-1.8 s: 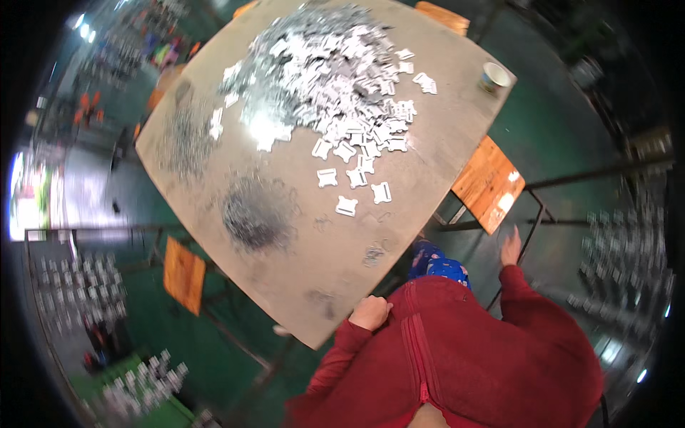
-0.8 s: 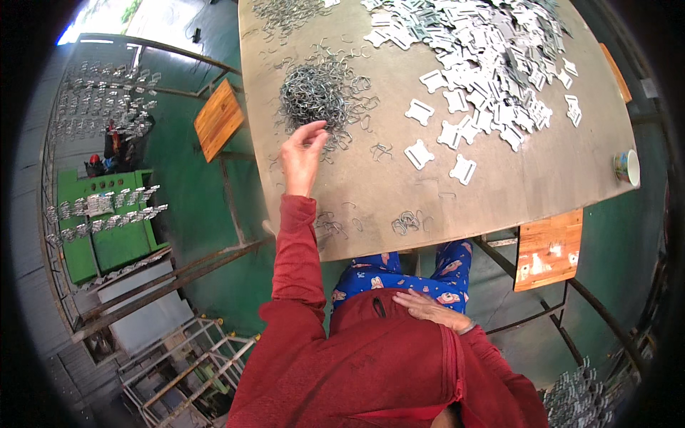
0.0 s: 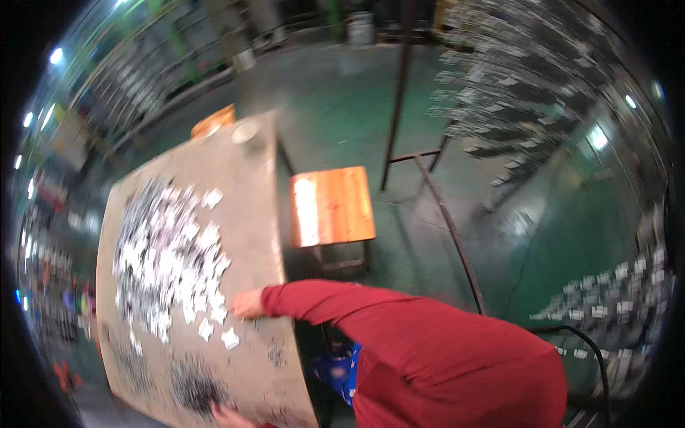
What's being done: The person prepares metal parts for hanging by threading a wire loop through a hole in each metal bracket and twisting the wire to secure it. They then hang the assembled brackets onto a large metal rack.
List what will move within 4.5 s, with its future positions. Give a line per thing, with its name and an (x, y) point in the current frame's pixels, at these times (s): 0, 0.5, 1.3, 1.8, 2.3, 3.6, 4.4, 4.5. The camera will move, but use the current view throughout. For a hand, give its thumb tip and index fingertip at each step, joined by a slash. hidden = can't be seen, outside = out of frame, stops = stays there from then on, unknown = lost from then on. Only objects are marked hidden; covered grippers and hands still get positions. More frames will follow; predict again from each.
metal bracket chain with wire hooks: (252, 308) (259, 317) (304, 344) (293, 352) (288, 350) (311, 330) (313, 337) (317, 334)
flat metal bracket: (230, 338) (230, 338) (230, 338) (230, 338) (252, 329) (300, 327) (310, 322) (311, 324)
left hand: (222, 395)/(216, 391) (267, 390)/(261, 385) (292, 340)/(292, 334) (297, 352)/(294, 351) (287, 351)/(284, 348) (235, 344)/(233, 345) (296, 335)/(297, 330) (300, 331)/(300, 323)
right hand: (248, 306)/(247, 303) (256, 304)/(254, 305) (308, 333)/(300, 330) (245, 311)/(244, 304) (258, 327)/(249, 320) (307, 312)/(302, 312) (313, 311)/(309, 308) (317, 311)/(312, 310)

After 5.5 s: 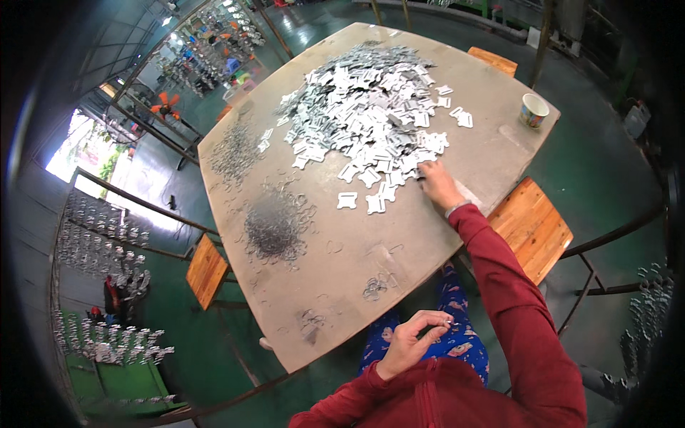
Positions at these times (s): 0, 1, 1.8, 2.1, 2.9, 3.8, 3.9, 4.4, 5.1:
metal bracket chain with wire hooks: (447, 324) (433, 304) (427, 309) (430, 313) (428, 311) (427, 315) (427, 313) (428, 314) (418, 328)
flat metal bracket: (421, 171) (443, 287) (432, 293) (432, 299) hidden hidden hidden hidden hidden
flat metal bracket: (376, 203) (376, 203) (376, 203) (376, 203) (376, 203) (405, 259) (413, 273) (423, 297) (423, 313)
left hand: (441, 327)/(445, 323) (433, 308)/(433, 305) (345, 248)/(344, 247) (401, 284)/(407, 281) (421, 307)/(421, 303) (420, 316)/(418, 311) (424, 314)/(422, 308) (430, 314)/(427, 303) (301, 254)/(298, 253)
right hand: (423, 178)/(420, 165) (445, 295)/(444, 269) (447, 293)/(440, 275) (447, 297)/(443, 290) (436, 310)/(433, 302) (405, 259)/(409, 250) (414, 275)/(418, 264) (429, 297)/(435, 290) (428, 311)/(433, 305)

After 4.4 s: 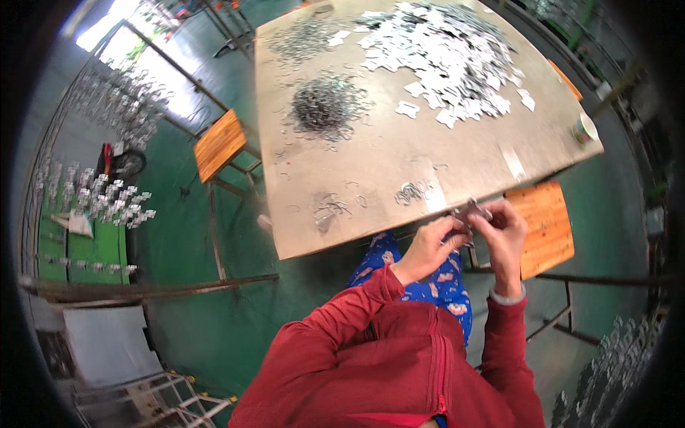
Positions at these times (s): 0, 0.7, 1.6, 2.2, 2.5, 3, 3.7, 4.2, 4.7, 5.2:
metal bracket chain with wire hooks: (464, 235) (451, 246) (452, 252) (459, 253) (455, 246) (461, 251) (465, 262) (452, 263) (456, 265) (458, 264)
flat metal bracket: (469, 214) (462, 232) (464, 239) (466, 238) hidden hidden hidden hidden hidden hidden
left hand: (464, 238)/(464, 226) (342, 146)/(339, 144) (422, 184)/(426, 174) (461, 230)/(462, 227) (459, 226)/(463, 227) (457, 256)/(457, 252) (458, 272)/(462, 265) (448, 269)/(449, 263) (456, 270)/(456, 262) (453, 265)/(452, 260)
right hand: (475, 216)/(482, 212) (468, 232)/(474, 227) (464, 243)/(470, 238) (467, 246)/(474, 240) (468, 246)/(472, 240) (540, 154)/(533, 144) (466, 76)/(479, 75) (454, 126)/(460, 107) (494, 159)/(499, 158) (480, 161)/(492, 139)

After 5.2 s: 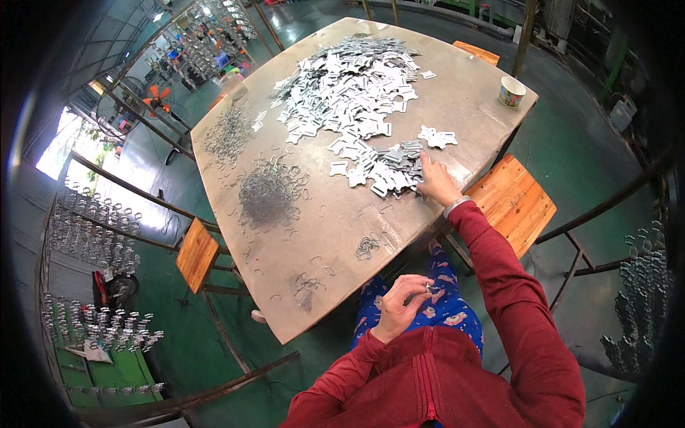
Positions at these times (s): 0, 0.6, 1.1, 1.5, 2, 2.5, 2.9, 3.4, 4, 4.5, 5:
metal bracket chain with wire hooks: (431, 290) (432, 271) (429, 257) (410, 265) (413, 266) (422, 275) (413, 270) (421, 267) (414, 279) (431, 268) (425, 265)
flat metal bracket: hidden (424, 181) (423, 228) (415, 248) (416, 248) (427, 257) (433, 250) (421, 250) (420, 263) hidden hidden
left hand: (428, 293)/(424, 290) (420, 271)/(418, 267) (423, 258)/(422, 253) (394, 251)/(388, 238) (318, 208)/(315, 208) (285, 271)/(288, 269) (304, 254)/(304, 251) (298, 231)/(297, 229) (412, 256)/(413, 251) (422, 271)/(419, 266) (415, 268)/(411, 265)
right hand: (422, 181)/(425, 155) (430, 181)/(428, 171) (430, 229)/(429, 217) (428, 247)/(425, 236) (430, 249)/(427, 239) (441, 258)/(438, 247) (443, 253)/(442, 241) (435, 252)/(432, 243) (430, 266)/(427, 257) (440, 222)/(437, 213) (432, 194)/(436, 187)

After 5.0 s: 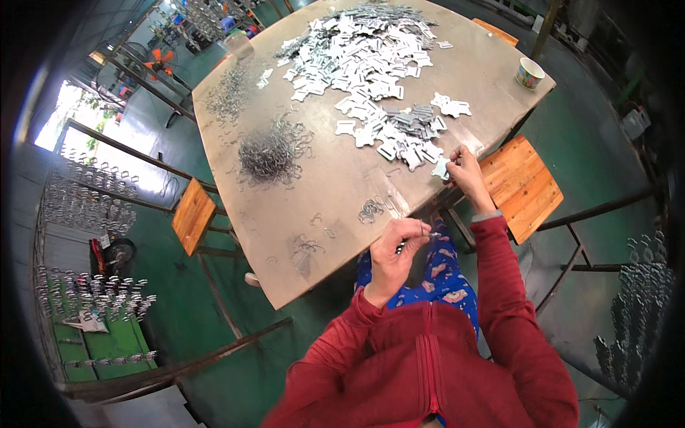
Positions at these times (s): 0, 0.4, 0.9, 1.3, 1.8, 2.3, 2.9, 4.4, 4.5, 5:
metal bracket chain with wire hooks: (433, 235) (435, 241) (415, 238) (415, 237) (428, 250) (426, 246) (442, 241) (409, 244) (402, 244) (420, 233)
flat metal bracket: (442, 168) (434, 193) (438, 210) (427, 216) (432, 231) (431, 232) hidden hidden hidden hidden
flat metal bracket: hidden hidden hidden hidden hidden hidden (444, 149) (429, 224) (417, 224) (426, 206)
left hand: (422, 238)/(419, 233) (430, 234)/(431, 229) (366, 201)/(358, 192) (288, 195)/(283, 194) (397, 216)/(401, 212) (421, 224)/(423, 217) (429, 246)/(427, 243) (315, 181)/(313, 180) (300, 178)/(297, 177) (296, 158)/(295, 156)
right hand: (443, 163)/(447, 157) (443, 193)/(445, 183) (447, 211)/(451, 199) (435, 216)/(437, 206) (443, 232)/(446, 223) (444, 237)/(446, 229) (437, 161)/(445, 149) (438, 225)/(441, 220) (433, 222)/(436, 217) (432, 206)/(429, 193)

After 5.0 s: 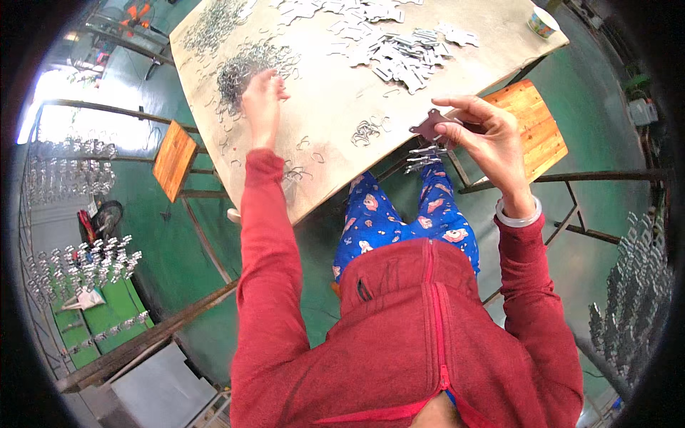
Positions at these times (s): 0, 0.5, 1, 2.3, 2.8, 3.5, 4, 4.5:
metal bracket chain with wire hooks: (426, 155) (425, 169) (459, 130) hidden hidden hidden hidden hidden
flat metal bracket: (433, 125) (426, 143) hidden hidden hidden hidden hidden hidden
left hand: (279, 79)/(278, 77) (424, 132)/(425, 125) (475, 126)/(467, 115) (428, 134)/(434, 125) (429, 135)/(436, 126) (401, 128)/(400, 125) (293, 78)/(290, 77) (289, 94)/(291, 87)
right hand: (441, 125)/(437, 111) (439, 145)/(434, 136) (470, 131)/(473, 112) unknown

